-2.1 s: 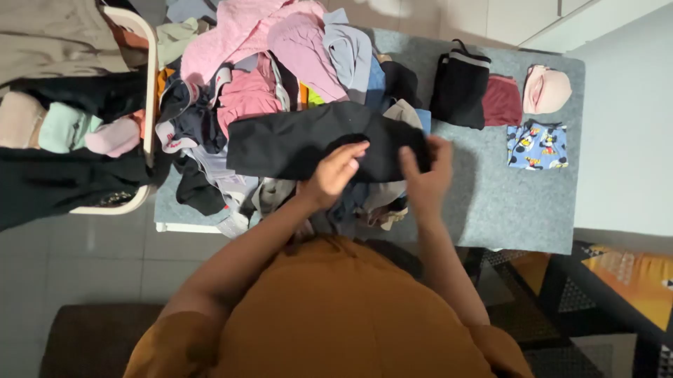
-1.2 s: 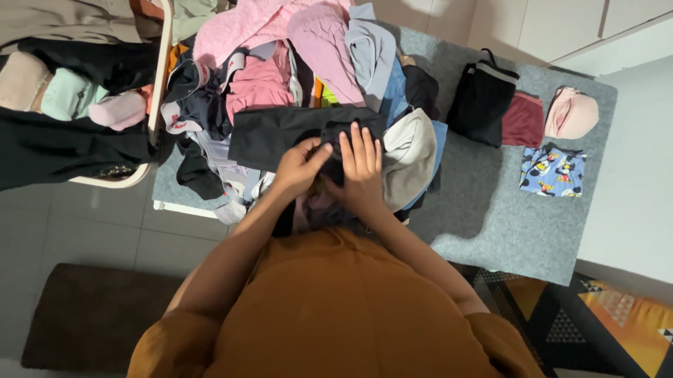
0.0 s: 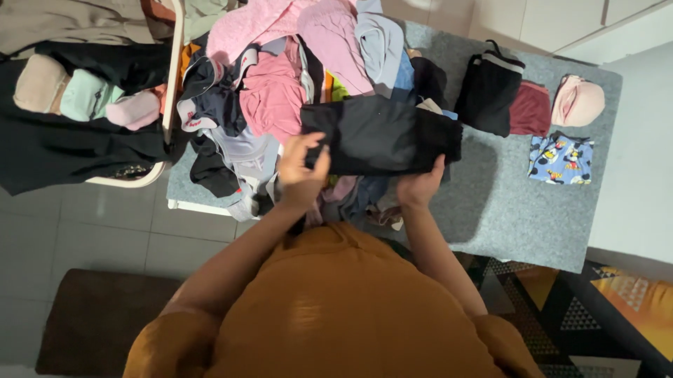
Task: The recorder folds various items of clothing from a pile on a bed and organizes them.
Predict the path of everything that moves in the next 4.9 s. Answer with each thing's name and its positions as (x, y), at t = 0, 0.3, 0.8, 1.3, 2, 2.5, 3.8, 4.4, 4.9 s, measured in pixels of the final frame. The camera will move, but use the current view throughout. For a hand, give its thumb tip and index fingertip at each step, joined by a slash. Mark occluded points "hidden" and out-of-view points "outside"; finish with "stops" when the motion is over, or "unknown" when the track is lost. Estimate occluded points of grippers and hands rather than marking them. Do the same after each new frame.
black shorts: (381, 136) (387, 141) (350, 136) (347, 136) (350, 147) (377, 148) (514, 90) (512, 101) (512, 101)
left hand: (323, 149)/(319, 136) (361, 161)/(365, 146) (358, 208)/(359, 179) (311, 164)/(313, 155) (331, 150)/(321, 157) (354, 146)/(366, 143) (426, 115)/(431, 111) (405, 160)/(408, 142) (380, 165)/(375, 149)
right hand: (441, 154)/(429, 132) (438, 160)/(428, 141) (356, 165)/(372, 134) (331, 174)/(335, 135) (363, 154)/(370, 150) (389, 194)/(408, 171) (510, 98)/(548, 98) (440, 113)/(445, 109) (372, 122)/(387, 99)

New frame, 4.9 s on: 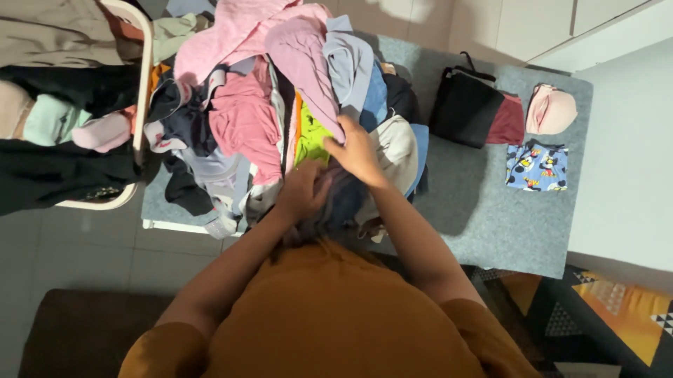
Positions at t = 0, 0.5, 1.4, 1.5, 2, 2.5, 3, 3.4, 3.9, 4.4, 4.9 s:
lime green T-shirt: (312, 142) (315, 128) (204, 190) (224, 192) (282, 159) (254, 147) (253, 151) (251, 150) (260, 153) (281, 160) (265, 143)
left hand: (330, 183)/(324, 168) (323, 140)/(314, 124) (92, 182)/(115, 159) (52, 165)/(79, 125) (187, 136)/(157, 118) (325, 192)/(321, 179) (306, 180)/(306, 168) (301, 179)/(306, 177) (291, 170)/(293, 176) (268, 164)/(260, 146) (279, 183)/(277, 164)
right hand: (320, 141)/(334, 117) (347, 128)/(345, 133) (335, 199)/(323, 186) (366, 199)/(349, 183) (349, 156)/(360, 150) (322, 170)/(323, 140) (324, 173)/(317, 158) (319, 175)/(315, 155) (334, 178)/(322, 161) (400, 146)/(400, 144) (292, 205)/(280, 195)

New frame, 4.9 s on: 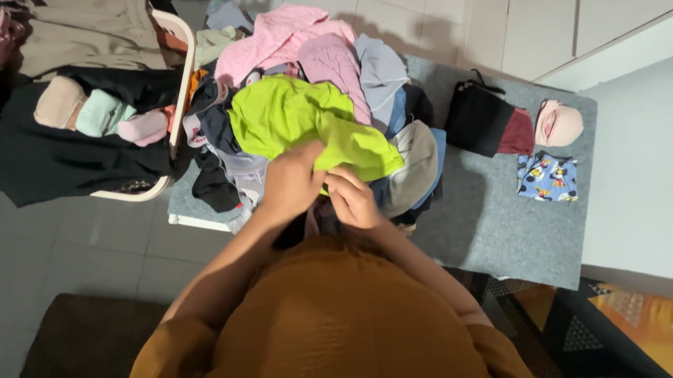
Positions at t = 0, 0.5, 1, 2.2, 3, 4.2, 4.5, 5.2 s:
lime green T-shirt: (310, 128) (326, 129) (330, 147) (332, 105) (310, 138) (314, 150) (319, 178) (315, 171)
left hand: (320, 167)/(319, 149) (325, 210)/(325, 192) (366, 220)/(367, 215) (192, 131)/(115, 46) (283, 180)/(275, 173) (227, 146)/(235, 133) (214, 153)/(233, 123) (219, 136)/(239, 125)
right hand: (331, 187)/(321, 176) (313, 153)/(308, 141) (367, 161)/(365, 151) (489, 123)/(501, 96) (354, 169)/(348, 162) (406, 160)/(401, 152) (444, 183)/(415, 161) (445, 144)/(451, 136)

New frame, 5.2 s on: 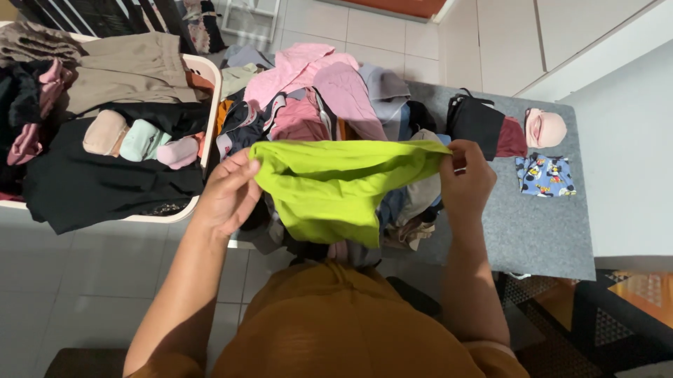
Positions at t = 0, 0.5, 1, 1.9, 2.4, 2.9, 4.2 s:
lime green T-shirt: (339, 187) (332, 128) (332, 83) (267, 144) (329, 150) (322, 158) (311, 152)
left hand: (256, 161)/(271, 152) (195, 63)/(221, 54) (174, 77)/(167, 70) (67, 39)/(83, 40) (389, 103)/(393, 47) (341, 217)/(342, 194) (255, 217)/(252, 217)
right hand: (449, 153)/(453, 145) (495, 92)/(480, 83) (506, 100)/(494, 102) (386, 225)/(391, 213) (416, 220)/(421, 207) (427, 226)/(425, 211) (276, 227)/(283, 214)

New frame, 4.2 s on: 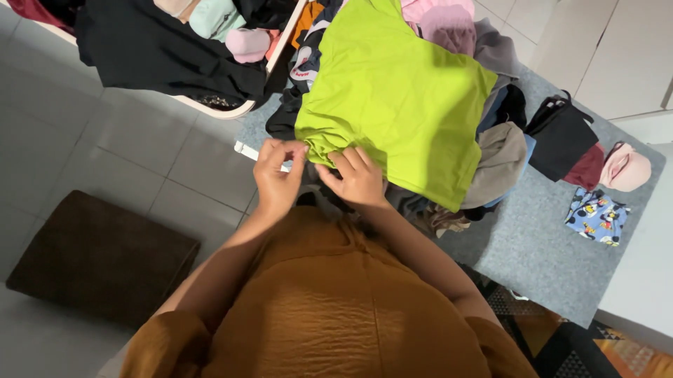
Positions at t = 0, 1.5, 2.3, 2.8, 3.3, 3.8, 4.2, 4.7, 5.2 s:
lime green T-shirt: (391, 103) (386, 109) (395, 109) (372, 116) (371, 118) (372, 109) (378, 113) (377, 127) (379, 130)
left hand: (302, 149)/(299, 147) (321, 178)/(303, 166) (300, 191)/(302, 170) (319, 56)/(316, 38) (309, 49)/(310, 59) (303, 54)/(303, 61) (297, 52)/(298, 60) (301, 55)/(300, 61) (306, 61)/(302, 63)
right hand: (318, 167)/(331, 157) (332, 173)/(335, 167) (340, 178)/(336, 174) outside (352, 2)/(360, 9) outside (475, 64)/(480, 60) (467, 123)/(465, 126) (465, 120)/(470, 118)

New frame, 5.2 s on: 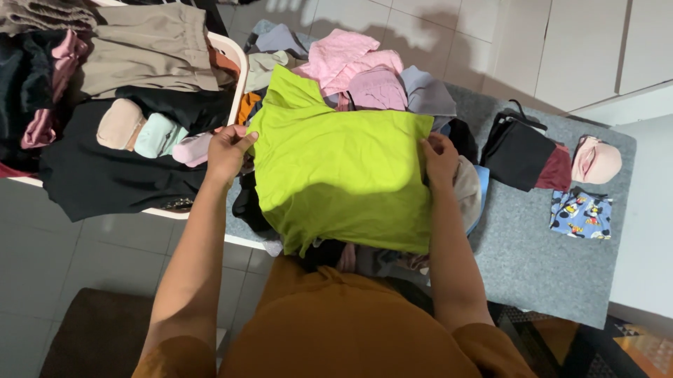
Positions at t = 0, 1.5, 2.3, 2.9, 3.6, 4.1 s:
lime green T-shirt: (342, 173) (366, 121) (365, 191) (374, 179) (376, 172) (375, 159)
left hand: (255, 133)/(252, 135) (190, 100)/(191, 104) (276, 131)/(279, 125) (286, 218)/(295, 200) (297, 199)/(305, 190) (280, 180)/(282, 187)
right hand: (423, 141)/(427, 138) (560, 167)/(572, 161) (474, 166)/(474, 158) (437, 242)/(441, 229) (462, 218)/(463, 209) (461, 207)/(461, 204)

